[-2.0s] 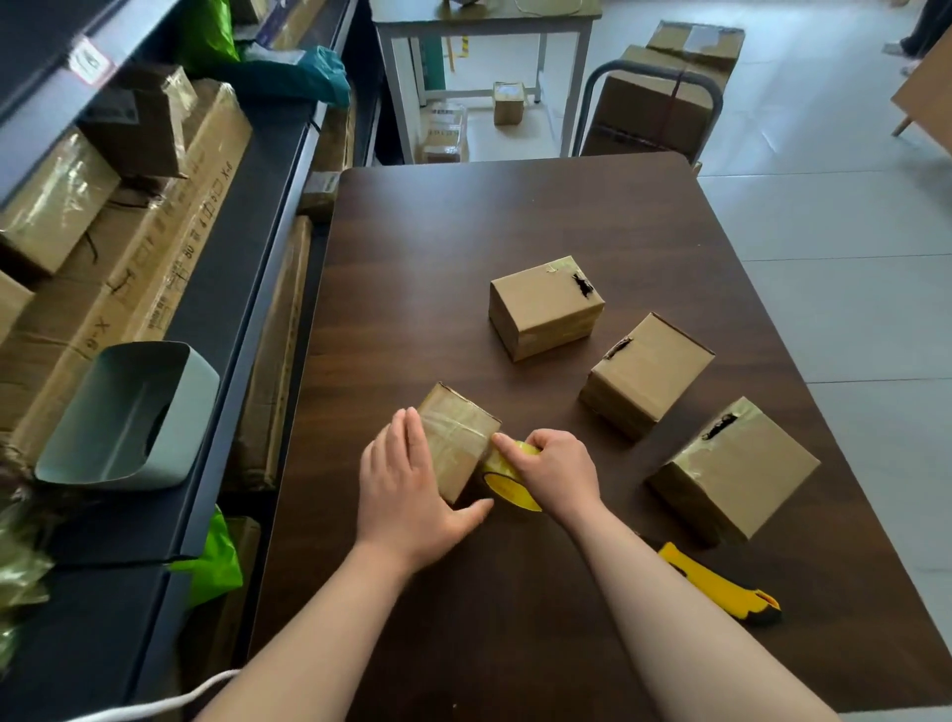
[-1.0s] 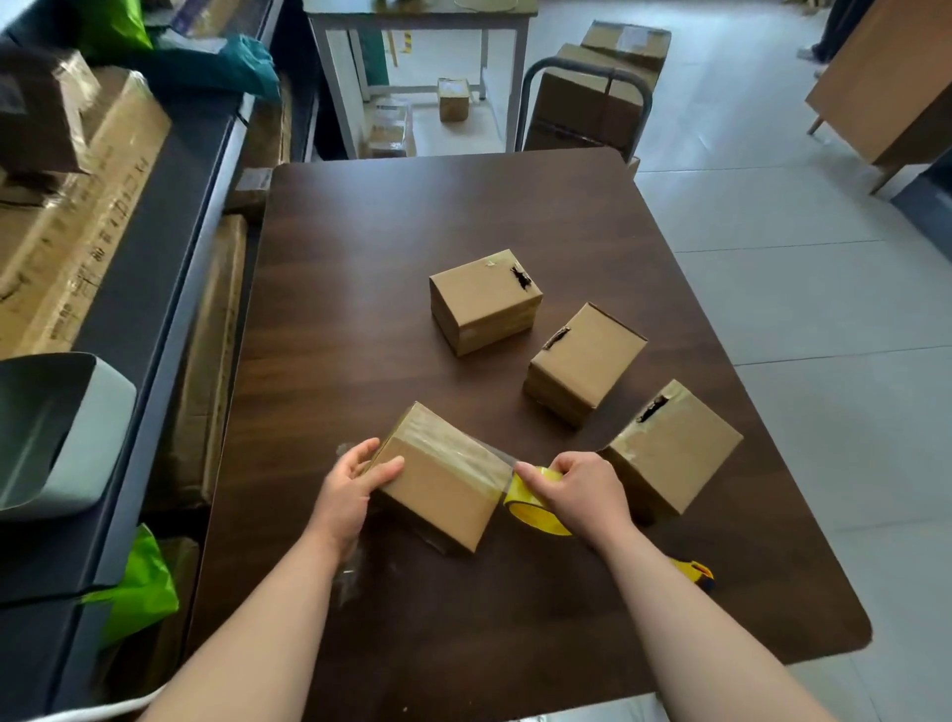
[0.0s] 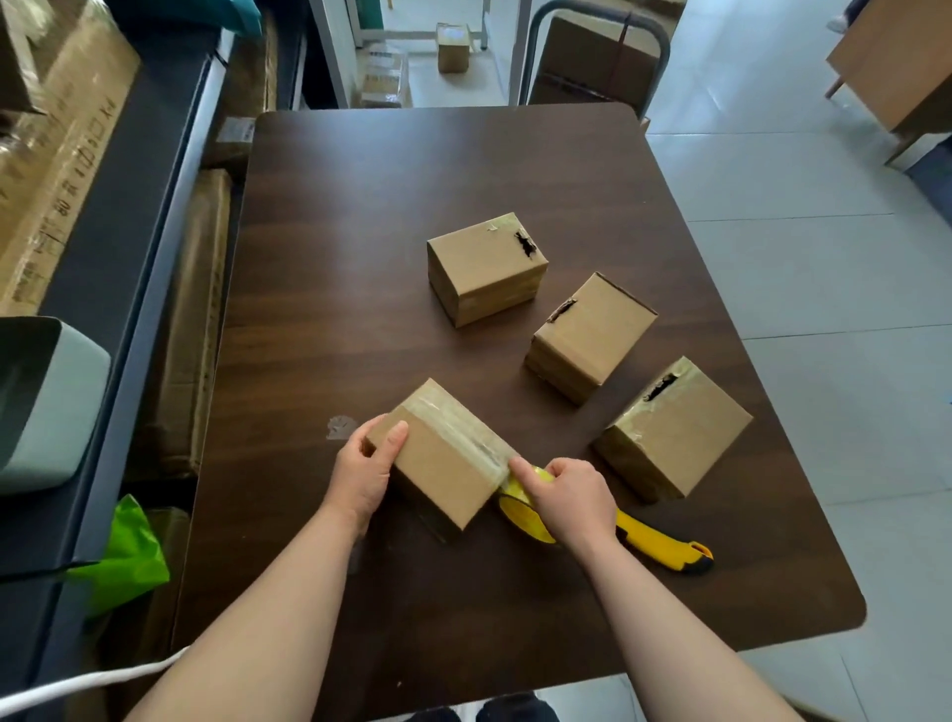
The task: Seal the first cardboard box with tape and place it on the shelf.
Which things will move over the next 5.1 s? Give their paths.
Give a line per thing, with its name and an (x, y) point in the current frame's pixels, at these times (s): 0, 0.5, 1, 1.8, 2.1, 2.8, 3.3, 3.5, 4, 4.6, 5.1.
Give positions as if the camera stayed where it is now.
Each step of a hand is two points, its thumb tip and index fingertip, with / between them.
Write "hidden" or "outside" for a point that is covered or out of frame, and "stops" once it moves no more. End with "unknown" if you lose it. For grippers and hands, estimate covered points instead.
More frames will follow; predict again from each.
small cardboard box with shipping label: (442, 459) (448, 430) (451, 431) (447, 437) (447, 437) (447, 437) (449, 431) (448, 426) (439, 482) (448, 494) (442, 490)
yellowish packing tape roll: (530, 508) (511, 527) (525, 562) (516, 560) (508, 554) (482, 563) (435, 577) (385, 541) (290, 513) (298, 524) (298, 524)
yellow and black utility knife: (652, 542) (652, 542) (652, 542) (637, 536) (624, 512) (591, 499) (597, 519) stops
left hand: (408, 424)/(395, 417) (448, 450)/(419, 401) (446, 445)/(420, 399) (506, 524)/(490, 507) (493, 502)/(490, 506) (484, 499)/(477, 509) (443, 521)/(432, 530) (393, 499)/(371, 498) (328, 533)/(348, 495) (373, 452)/(379, 456) (379, 453)/(379, 454)
right hand: (515, 451)/(544, 499) (525, 491)/(540, 540) (541, 542)/(549, 585) (607, 524)/(603, 483) (565, 489)/(561, 479) (584, 497)/(588, 457) (480, 479)/(471, 432) (485, 467)/(471, 423) (513, 454)/(470, 432) (376, 399)/(387, 369) (436, 412)/(443, 407)

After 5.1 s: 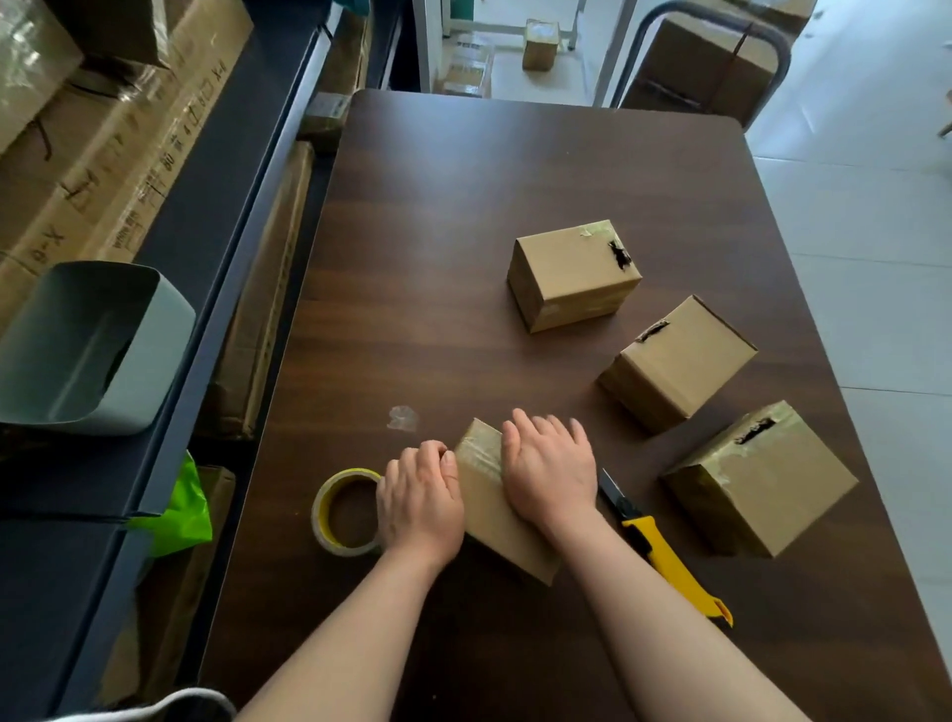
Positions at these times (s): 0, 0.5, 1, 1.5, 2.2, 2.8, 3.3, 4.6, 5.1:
small cardboard box with shipping label: (503, 502) (512, 500) (515, 498) (535, 449) (521, 494) (518, 513) (528, 498) (485, 428) hidden
left hand: (445, 452)/(442, 452) (446, 449)/(445, 452) (473, 413)/(472, 439) (460, 425)/(452, 398) (514, 459)/(475, 415) (491, 479)/(475, 429) (496, 448)/(474, 433) (411, 480)/(380, 442) unknown
right hand: (510, 420)/(512, 414) (558, 431)/(533, 447) (575, 478)/(564, 481) (602, 463)/(584, 423) (533, 460)/(553, 418) (552, 476)/(544, 442) (577, 474)/(574, 460) (539, 424)/(535, 355) unknown

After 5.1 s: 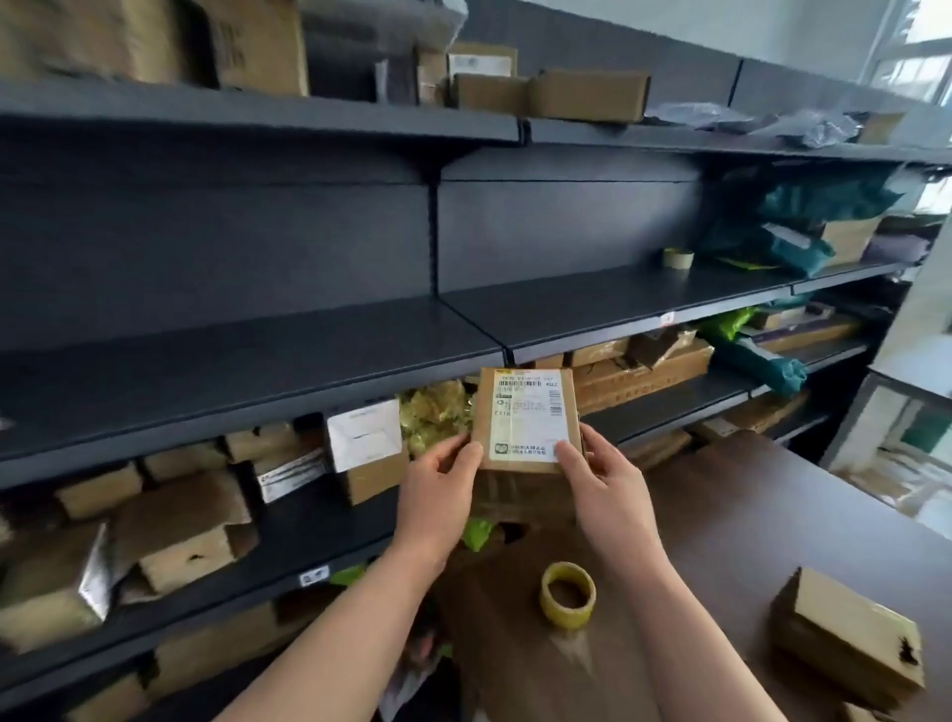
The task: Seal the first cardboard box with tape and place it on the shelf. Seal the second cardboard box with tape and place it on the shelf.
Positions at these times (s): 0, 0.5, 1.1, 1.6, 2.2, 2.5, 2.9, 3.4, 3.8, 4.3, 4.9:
small cardboard box with shipping label: (525, 435) outside outside outside outside outside outside hidden hidden hidden hidden
left hand: (473, 435)/(473, 426) outside outside outside outside outside outside outside (181, 532)/(211, 536) (624, 680)/(644, 701) outside
right hand: (562, 437)/(570, 413) (87, 417)/(109, 387) outside outside outside outside outside outside (205, 617)/(300, 599) outside outside

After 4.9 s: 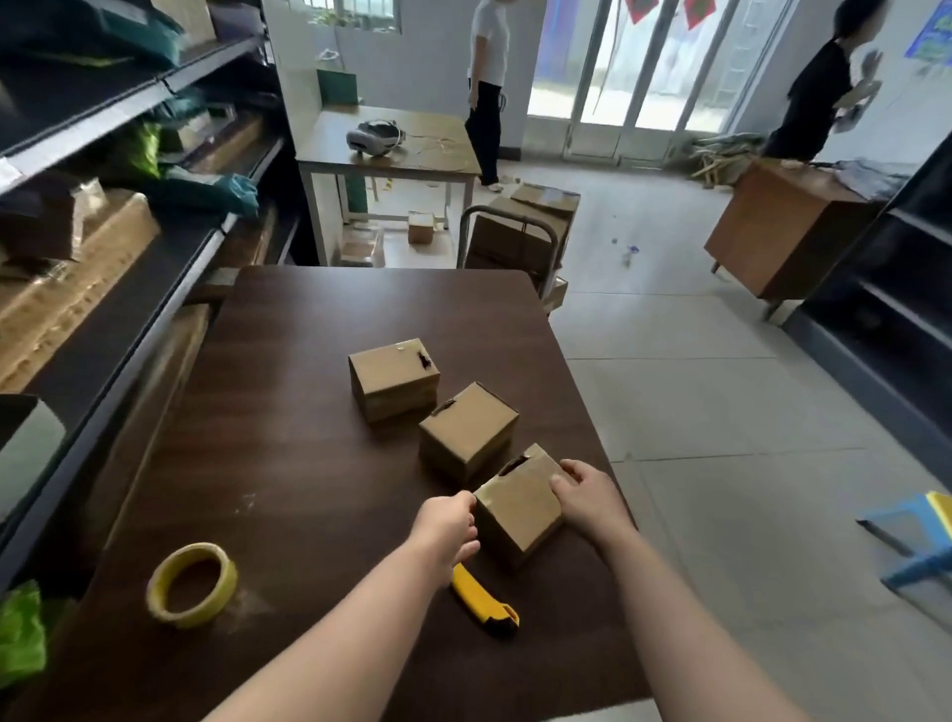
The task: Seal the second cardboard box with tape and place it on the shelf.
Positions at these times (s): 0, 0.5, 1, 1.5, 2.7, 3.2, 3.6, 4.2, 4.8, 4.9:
small cardboard box with torn edge: (522, 503) (520, 511) (408, 520) (351, 598) (351, 608) (344, 606) stops
left hand: (469, 499)/(474, 510) (478, 494)/(490, 497) (362, 502)/(351, 493) (303, 582)/(271, 561) (344, 541)/(307, 551) (329, 536)/(311, 550) (328, 547)/(309, 551) (339, 545)/(309, 548) stops
right hand: (555, 474)/(561, 459) (544, 477)/(557, 458) (438, 485)/(455, 477) (372, 574)/(396, 527) (350, 539)/(356, 548) (357, 527)/(355, 547) (349, 545)/(356, 549) stops

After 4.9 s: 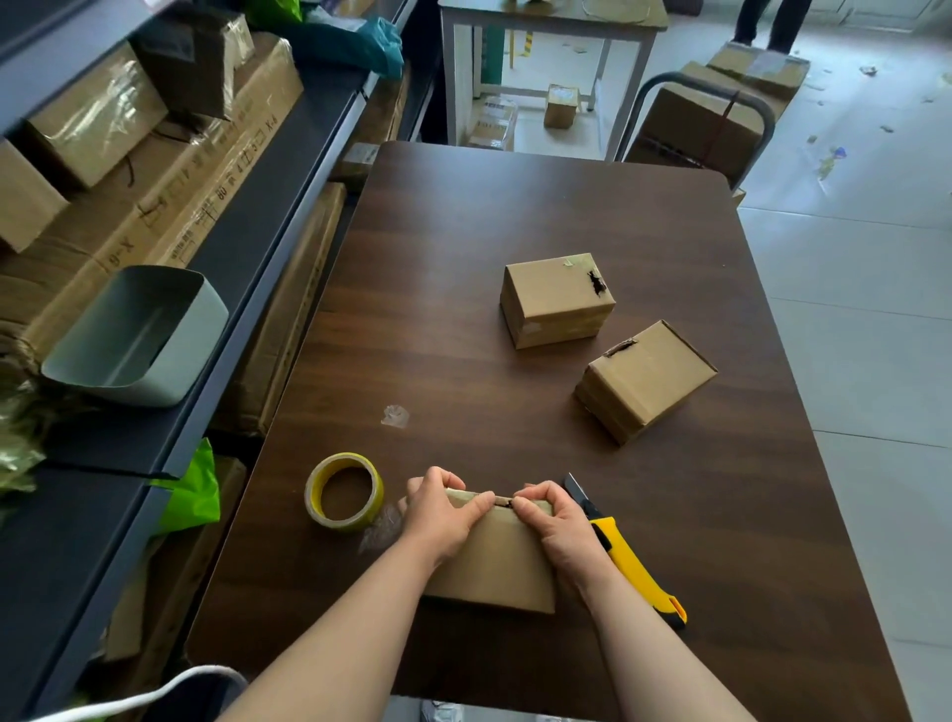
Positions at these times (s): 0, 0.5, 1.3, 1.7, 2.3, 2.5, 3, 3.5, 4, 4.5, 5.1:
yellowish packing tape roll: (345, 491) (346, 491) (458, 436) (486, 455) (491, 450) (496, 452) (536, 483) (596, 509) (601, 529) (591, 526) (585, 537)
left hand: (492, 487)/(460, 483) (342, 509)/(340, 464) (430, 466)/(414, 431) (451, 456)/(450, 463) (467, 456)/(476, 434) (477, 457)/(479, 447) (471, 436)/(473, 450) (480, 463)/(470, 475) (478, 488)/(462, 493) (471, 492)/(457, 496) (467, 488)/(455, 493)
right hand: (510, 497)/(512, 500) (531, 470)/(533, 437) (454, 480)/(440, 460) (476, 494)/(467, 472) (476, 488)/(462, 468) (481, 492)/(460, 483) (519, 469)/(540, 486) (575, 469)/(589, 488) (570, 483)/(584, 493) (552, 484)/(574, 490) (551, 500)/(574, 507)

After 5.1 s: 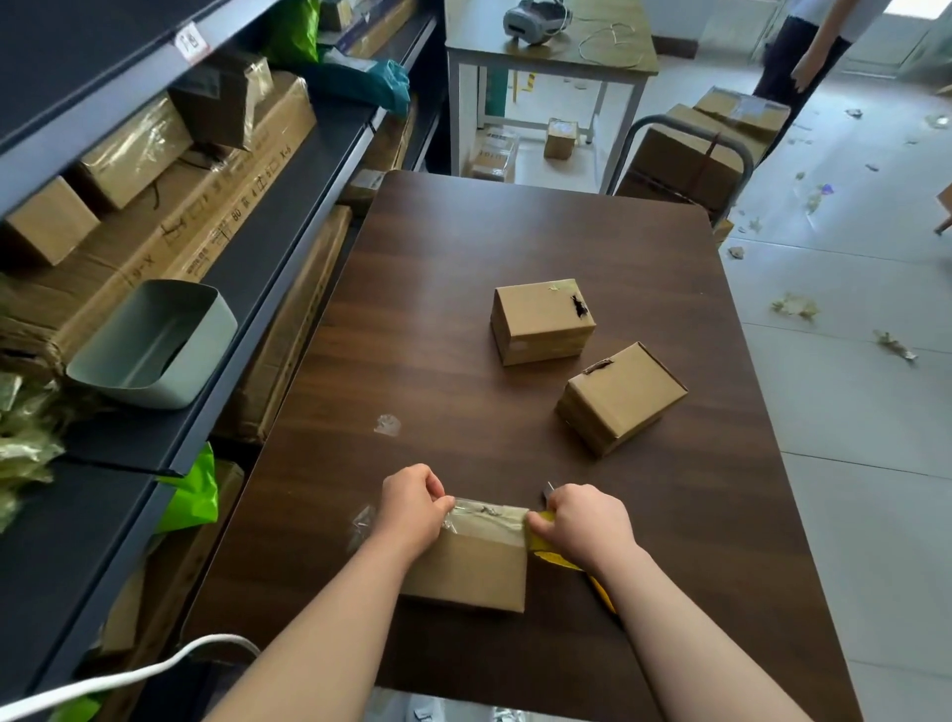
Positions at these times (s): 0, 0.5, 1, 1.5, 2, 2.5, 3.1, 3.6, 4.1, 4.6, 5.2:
small cardboard box with torn edge: (466, 555) (472, 558) (468, 552) (466, 540) (463, 519) (489, 512) (489, 512) (489, 512) (489, 512) (489, 512) (489, 480)
yellowish packing tape roll: (559, 542) (561, 545) (562, 553) (550, 575) (552, 612) (541, 611) (541, 613) (534, 610) (520, 599) (511, 600) (479, 621)
yellow and black utility knife: (601, 590) (601, 590) (601, 590) (601, 590) (601, 590) (601, 590) (596, 557) (636, 556) (609, 549) (609, 537) (628, 553)
left hand: (450, 492)/(439, 496) (444, 497)/(460, 483) (480, 539)/(493, 492) (491, 538)/(455, 476) (477, 517)/(460, 459) (501, 582)/(484, 603) (533, 580)/(513, 564) (517, 559)/(513, 560) (508, 547)/(503, 551) (499, 544)/(484, 547) (487, 554)/(475, 560)
right hand: (527, 504)/(549, 513) (527, 506)/(550, 514) (526, 507)/(548, 513) (531, 519)/(550, 553) (555, 573)/(572, 621) (552, 566)/(559, 609) (576, 570)/(593, 532) (594, 533)/(606, 547) (560, 531)/(577, 531) (597, 529)/(608, 518) (507, 518)/(495, 475)

